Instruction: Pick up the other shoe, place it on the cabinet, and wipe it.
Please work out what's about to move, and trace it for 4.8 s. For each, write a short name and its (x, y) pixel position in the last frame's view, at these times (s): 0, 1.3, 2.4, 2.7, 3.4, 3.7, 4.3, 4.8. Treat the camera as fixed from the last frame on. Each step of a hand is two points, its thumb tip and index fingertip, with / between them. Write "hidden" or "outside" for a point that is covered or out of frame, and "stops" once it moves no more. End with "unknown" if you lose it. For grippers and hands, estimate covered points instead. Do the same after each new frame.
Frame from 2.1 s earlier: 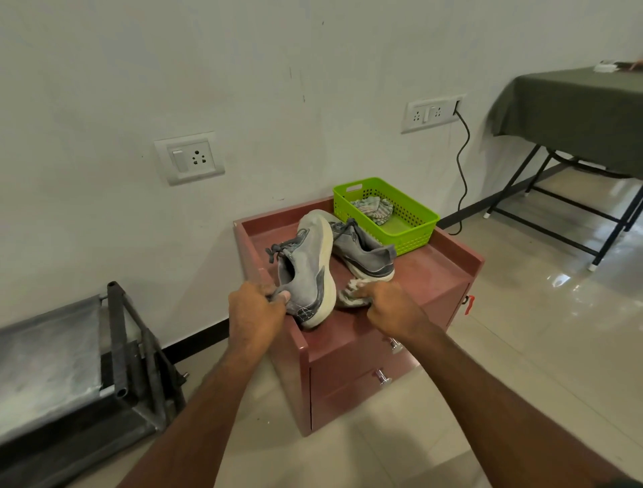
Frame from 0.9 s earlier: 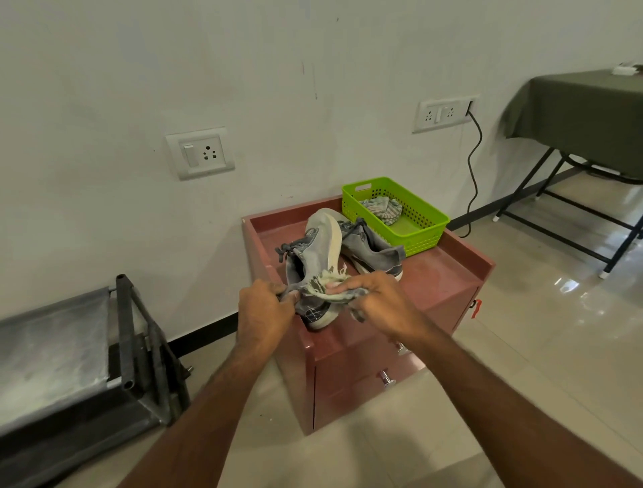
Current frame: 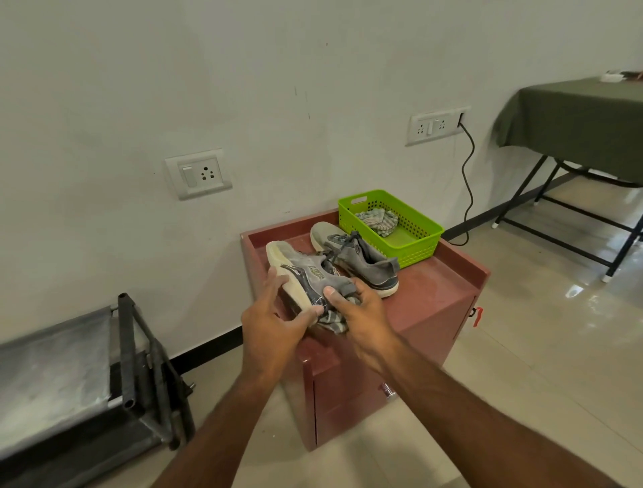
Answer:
gray sneaker: (309, 282) (285, 257) (315, 270) (319, 291) (336, 321) (334, 316) stops
striped wiping cloth: (337, 318) (366, 288) (367, 233) (343, 280) (321, 273) (339, 264) (321, 292) (335, 266)
left hand: (322, 315)/(291, 275) (304, 280)/(257, 258) (331, 300)/(290, 257) (322, 337)/(305, 276) (333, 340)/(331, 294) (331, 332)/(323, 293) (324, 323)/(318, 305) (326, 324)/(308, 287)
right hand: (325, 291)/(326, 287) (378, 292)/(368, 266) (381, 261)/(368, 228) (362, 286)/(342, 266) (338, 277)/(326, 260) (356, 275)/(353, 248) (353, 310)/(320, 293) (360, 297)/(336, 266)

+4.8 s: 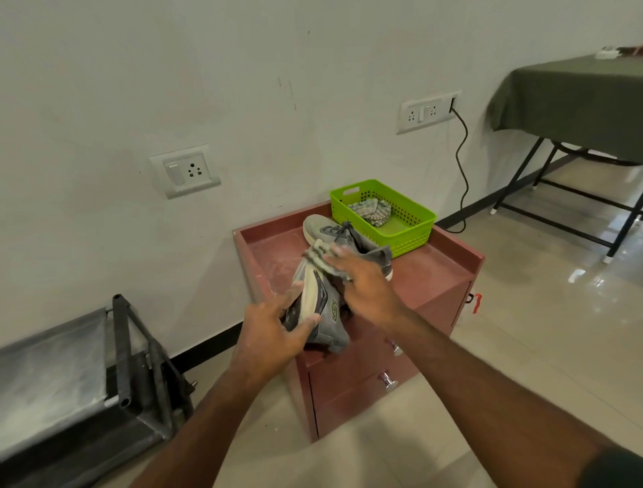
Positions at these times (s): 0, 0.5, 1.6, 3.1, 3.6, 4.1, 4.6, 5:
gray sneaker: (321, 305) (307, 289) (303, 287) (315, 300) (314, 306) (314, 307) (319, 298) (316, 293)
striped wiping cloth: (325, 258) (321, 276) (309, 289) (343, 246) (299, 285) (311, 291) (344, 264) (338, 278)
left hand: (316, 315)/(297, 279) (311, 311)/(296, 276) (306, 313)/(305, 304) (306, 315)/(293, 279) (306, 316)/(300, 292) (309, 316)/(305, 299) (309, 317)/(298, 282) (303, 314)/(295, 281)
right hand: (351, 288)/(327, 257) (330, 308)/(312, 278) (331, 315)/(299, 290) (356, 272)/(344, 240) (341, 302)/(303, 279) (352, 307)/(310, 294) (362, 278)/(342, 251) (354, 295)/(337, 280)

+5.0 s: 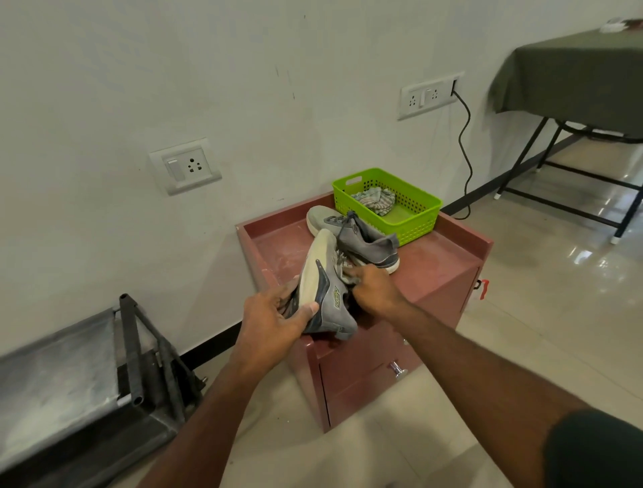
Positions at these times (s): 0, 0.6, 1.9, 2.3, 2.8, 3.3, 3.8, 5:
gray sneaker: (325, 285) (325, 287) (323, 299) (325, 289) (324, 289) (312, 279) (302, 274) (288, 283)
striped wiping cloth: (346, 269) (341, 244) (311, 281) (343, 245) (347, 255) (344, 266) (338, 263) (290, 265)
left hand: (313, 306)/(303, 273) (309, 306)/(302, 274) (311, 305)/(311, 290) (315, 306)/(300, 274) (316, 306)/(304, 273) (293, 296)/(281, 266) (325, 326)/(291, 260) (279, 324)/(253, 270)
right hand: (363, 286)/(344, 271) (349, 270)/(338, 242) (349, 295)/(310, 280) (362, 266)/(343, 250) (365, 271)/(342, 249) (350, 292)/(330, 259) (325, 284)/(324, 268) (312, 293)/(295, 270)

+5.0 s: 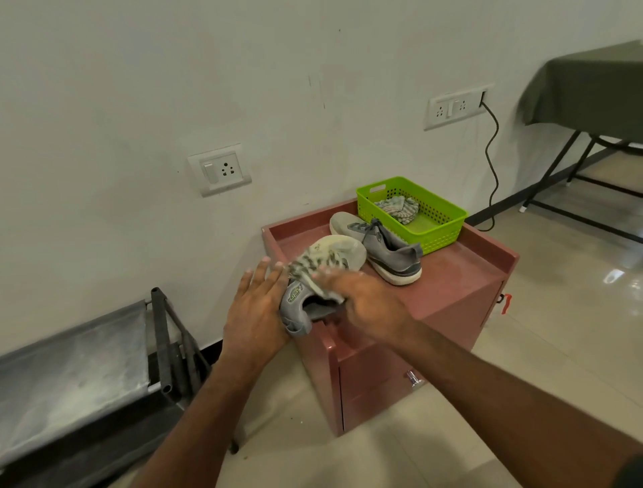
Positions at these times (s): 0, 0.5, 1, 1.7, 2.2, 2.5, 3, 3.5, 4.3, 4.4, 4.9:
gray sneaker: (313, 287) (315, 284) (315, 289) (324, 280) (329, 295) (336, 296) (329, 280) (311, 269) (328, 281) (324, 283) (340, 283)
striped wiping cloth: (315, 269) (328, 268) (359, 249) (306, 278) (365, 275) (365, 279) (373, 273) (333, 284) (360, 282) (357, 283) (372, 289)
left hand: (303, 326)/(281, 272) (302, 328)/(285, 275) (300, 300)/(289, 298) (289, 294)/(282, 306) (295, 276)/(276, 279) (315, 274)/(290, 258) (322, 312)/(317, 286) (299, 303)/(308, 299) (361, 336)/(313, 269) (362, 341)/(311, 268) (369, 340)/(323, 272)
right hand: (336, 297)/(321, 274) (340, 303)/(321, 281) (383, 270)/(367, 237) (331, 308)/(307, 288) (384, 286)/(355, 269) (380, 298)/(355, 278) (376, 289)/(368, 266) (307, 309)/(334, 285) (331, 287)/(335, 284) (330, 285)/(330, 284) (367, 295)/(363, 287)

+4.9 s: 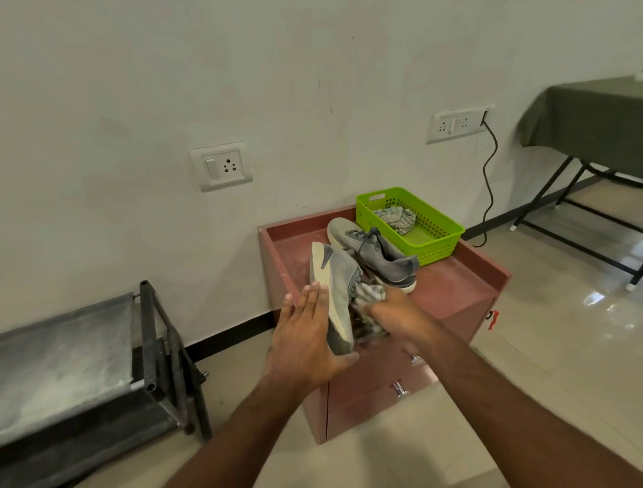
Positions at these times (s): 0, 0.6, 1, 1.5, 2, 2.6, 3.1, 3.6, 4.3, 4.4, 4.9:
gray sneaker: (338, 290) (341, 292) (338, 304) (343, 293) (341, 295) (343, 304) (346, 294) (338, 290) (340, 291) (333, 293) (334, 300)
striped wiping cloth: (368, 298) (370, 289) (333, 268) (381, 247) (368, 273) (338, 287) (381, 308) (366, 303) (355, 265) (343, 283) (347, 277)
left hand: (363, 350)/(321, 278) (359, 361)/(322, 297) (363, 360)/(323, 299) (361, 362)/(323, 298) (362, 359)/(325, 292) (368, 364)/(329, 285) (367, 362)/(333, 283) (358, 356)/(325, 277) (358, 352)/(327, 274) (359, 351)/(321, 275) (358, 353)/(326, 278)
right hand: (362, 303)/(359, 295) (390, 298)/(374, 287) (345, 286)/(330, 269) (395, 269)/(381, 240) (384, 277)/(367, 264) (356, 300)/(330, 291) (397, 301)/(386, 299) (387, 296)/(377, 291) (367, 291)/(345, 265) (353, 312)/(327, 282) (364, 310)/(340, 282)

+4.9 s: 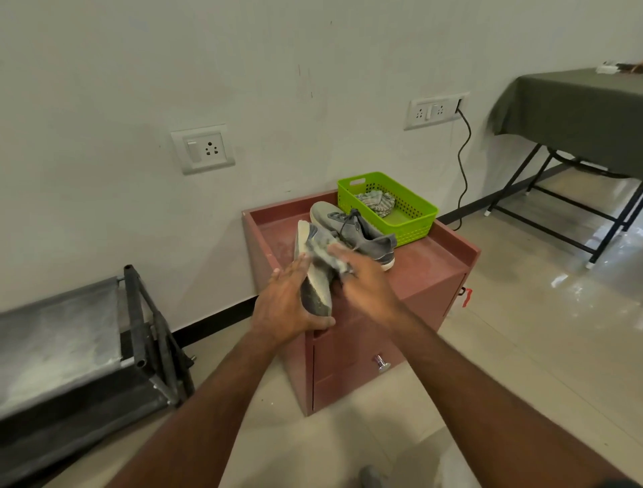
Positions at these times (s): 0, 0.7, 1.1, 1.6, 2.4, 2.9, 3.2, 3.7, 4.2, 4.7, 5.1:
gray sneaker: (315, 274) (314, 257) (297, 254) (302, 246) (303, 252) (320, 259) (314, 259) (306, 253) (311, 261) stops
striped wiping cloth: (328, 253) (311, 277) (343, 252) (307, 268) (298, 266) (336, 269) (381, 271) (339, 287) (354, 271) (390, 278) (355, 304)
left hand: (338, 321)/(308, 255) (331, 315)/(309, 268) (301, 287)/(280, 263) (305, 298)/(273, 265) (315, 301)/(274, 260) (323, 316)/(314, 297) (337, 338)/(340, 287) (322, 315)/(322, 269) (322, 306)/(323, 267) (333, 298)/(325, 268) (331, 298)/(326, 269)
right hand: (343, 282)/(321, 257) (331, 294)/(304, 276) (343, 267)/(334, 245) (325, 270)/(313, 254) (315, 279)/(292, 257) (347, 275)/(330, 264) (387, 275)/(373, 271) (345, 321)/(321, 303) (369, 298)/(347, 272) (408, 293)/(394, 265) (374, 336)/(343, 318)

